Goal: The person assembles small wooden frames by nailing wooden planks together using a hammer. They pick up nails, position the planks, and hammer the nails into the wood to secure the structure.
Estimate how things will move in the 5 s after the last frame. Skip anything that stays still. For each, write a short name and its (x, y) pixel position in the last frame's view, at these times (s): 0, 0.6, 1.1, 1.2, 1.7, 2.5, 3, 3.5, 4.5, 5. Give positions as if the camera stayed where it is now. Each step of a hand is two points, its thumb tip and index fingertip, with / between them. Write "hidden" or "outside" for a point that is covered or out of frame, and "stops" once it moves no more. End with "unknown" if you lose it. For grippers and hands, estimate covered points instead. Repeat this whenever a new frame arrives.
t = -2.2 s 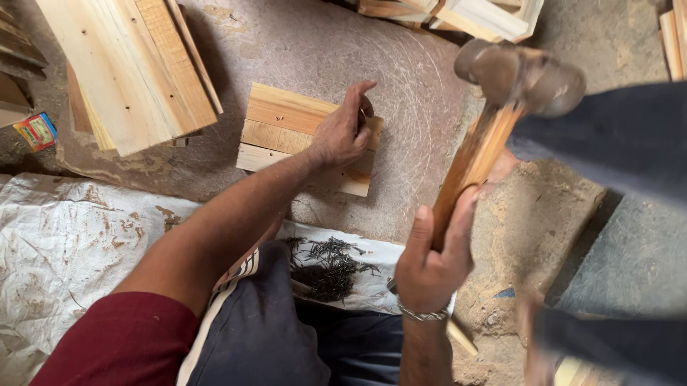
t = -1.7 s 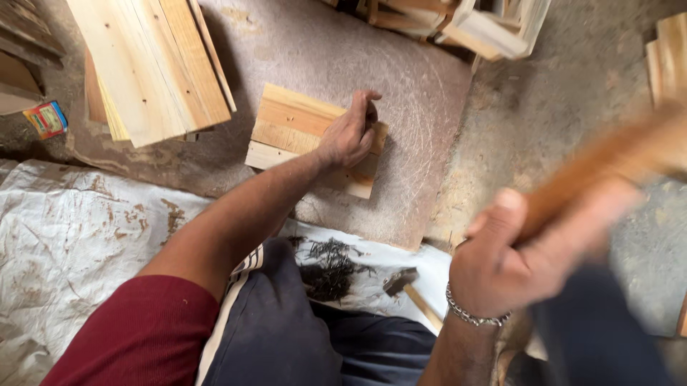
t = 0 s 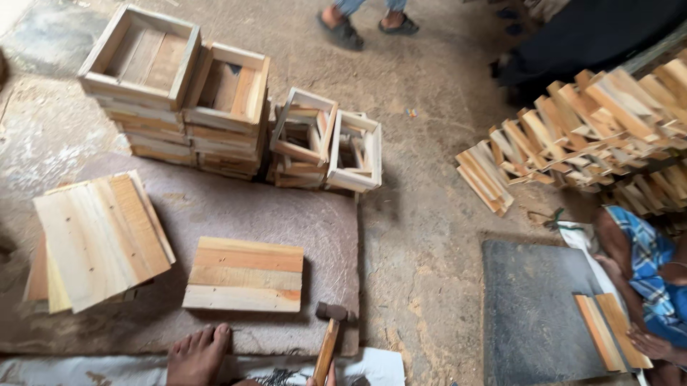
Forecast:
ball-peen hammer with wooden handle: (327, 348) (325, 373) (320, 376) (320, 375) (321, 377) (329, 320) (329, 320) (349, 322) (345, 369) (331, 363)
left hand: (222, 341)/(226, 317) outside (291, 288)/(294, 279) (296, 286)/(297, 280) (297, 285)/(299, 282) (305, 293)/(304, 253) (307, 291)/(305, 251) (291, 283)/(297, 251) (300, 281)/(299, 261) (240, 315)/(237, 308)
right hand: (312, 359)/(326, 344) outside/(331, 366) outside/(330, 368) outside/(331, 369) outside/(332, 372) (318, 356)/(339, 322) (318, 357)/(337, 324) (325, 347)/(342, 327) outside/(349, 370) (314, 375)/(342, 353)

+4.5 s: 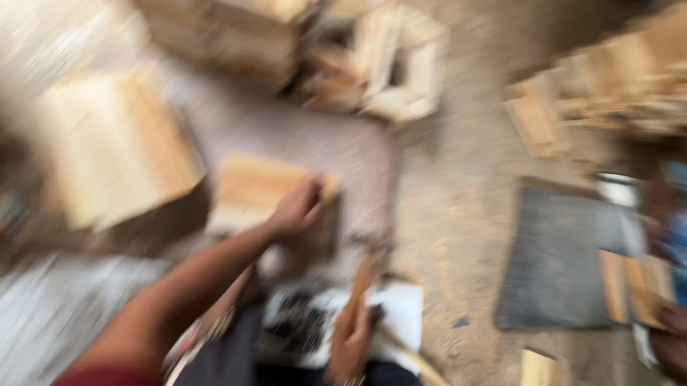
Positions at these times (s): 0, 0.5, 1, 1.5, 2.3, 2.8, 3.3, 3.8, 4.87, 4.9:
ball-peen hammer with wooden handle: (360, 292) (346, 284) (348, 286) (353, 290) (349, 294) (351, 296) (358, 288) (346, 256) (348, 249) (361, 241)
left hand: (326, 207)/(325, 186) (263, 233)/(260, 226) (256, 251)/(258, 228) (288, 325)/(297, 325) (313, 212)/(316, 208) (313, 216)/(317, 213) (318, 220)/(322, 214) (317, 222)/(320, 178) (301, 208)/(310, 176) (301, 207)/(310, 176)
right hand: (341, 309)/(364, 293) (331, 293)/(358, 276) (348, 291)/(368, 283) (320, 228)/(325, 226) (340, 317)/(355, 307) (335, 313)/(332, 307) (339, 311)/(343, 309) (336, 303)/(360, 282) (345, 289)/(371, 265) (353, 285)/(380, 261)

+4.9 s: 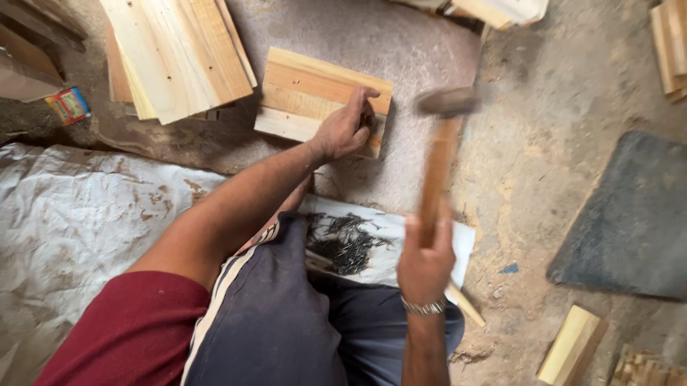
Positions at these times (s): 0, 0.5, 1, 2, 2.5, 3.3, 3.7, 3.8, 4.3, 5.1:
ball-peen hammer with wooden handle: (437, 172) (397, 187) (388, 198) (406, 224) (396, 228) (383, 218) (383, 218) (383, 218) (398, 220) (379, 134)
shallow wooden box with three-plank base: (323, 102) (325, 102) (328, 102) (330, 122) stops
left hand: (361, 128)/(374, 92) (365, 122)/(370, 96) (364, 123)/(370, 97) (372, 127)/(368, 114) (303, 195)/(308, 168) (376, 106)/(375, 101) (381, 101)/(386, 93) (380, 102)/(385, 96) (381, 102)/(387, 98) (381, 105)/(388, 57)
right hand: (414, 218)/(447, 196) (390, 221)/(402, 215) (403, 228)/(411, 231) (381, 236)/(378, 242) (382, 231)/(376, 237) (396, 117)/(397, 111) (403, 148)/(419, 138) (406, 190)/(427, 182) (404, 249)/(388, 236) (392, 193)/(421, 165)

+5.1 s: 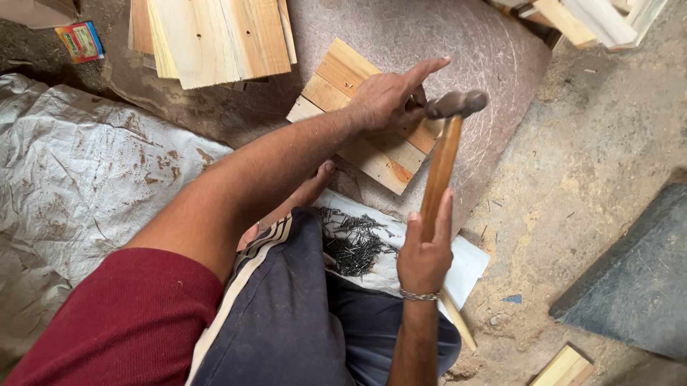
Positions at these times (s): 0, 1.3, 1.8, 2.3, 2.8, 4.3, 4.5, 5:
ball-peen hammer with wooden handle: (439, 177) outside (551, 216) (439, 246) (434, 246) (411, 236) stops
shallow wooden box with three-plank base: (365, 117) (367, 115) (369, 115) (373, 127) (390, 136) (396, 143) (402, 142) (397, 145)
left hand: (423, 111)/(445, 59) (408, 88)/(431, 45) (407, 89)/(427, 55) (372, 67)/(354, 57) (333, 185)/(341, 161) (374, 185)/(379, 181) (381, 121)/(394, 116) (398, 77)/(397, 76)
right hand: (418, 215)/(456, 191) (606, 286)/outside (466, 232)/(516, 234) (415, 258)/(412, 257) (400, 243)/(392, 249) (399, 94)/(406, 82) (437, 145)/(450, 133) (410, 158)/(417, 147)

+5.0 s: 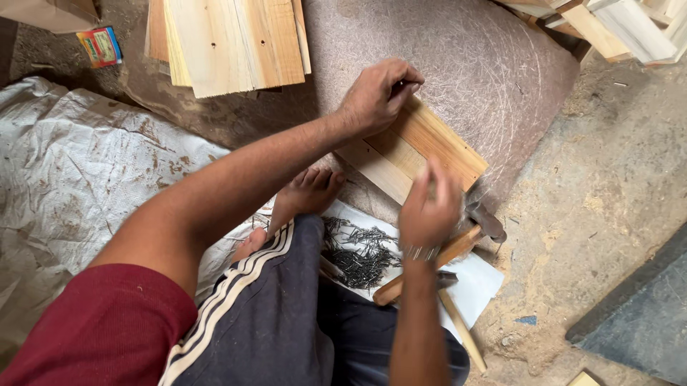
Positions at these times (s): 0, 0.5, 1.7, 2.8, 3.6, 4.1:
ball-peen hammer with wooden handle: (445, 253) (445, 253) (443, 171) (603, 214) (459, 258) (431, 270)
shallow wooden box with three-plank base: (410, 155) (411, 155) (412, 154) (414, 155) (405, 150) (423, 148)
left hand: (415, 86)/(413, 85) (415, 95)/(417, 87) (412, 96)/(420, 33) (399, 82)/(408, 43) (388, 74)/(393, 39) (405, 110)/(384, 89)
right hand: (424, 170)/(431, 159) (420, 122)/(434, 108) (416, 217)/(455, 190) (516, 227)/(580, 226) (422, 269)/(460, 260) (400, 272)/(431, 259)

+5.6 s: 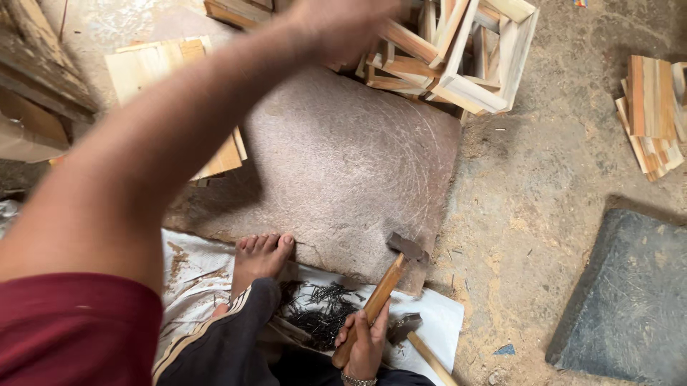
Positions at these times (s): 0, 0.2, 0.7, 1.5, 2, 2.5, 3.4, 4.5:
open rectangular wooden frame: (421, 21) (421, 18) (419, 31) (340, 199) (400, 188) (348, 173) stops
right hand: (362, 313)/(389, 297) (363, 309)/(390, 296) (363, 309)/(389, 296) (364, 314)/(388, 294) (366, 313)/(389, 293) (368, 313)/(393, 294) (372, 313)/(396, 293) (358, 331)/(390, 315)

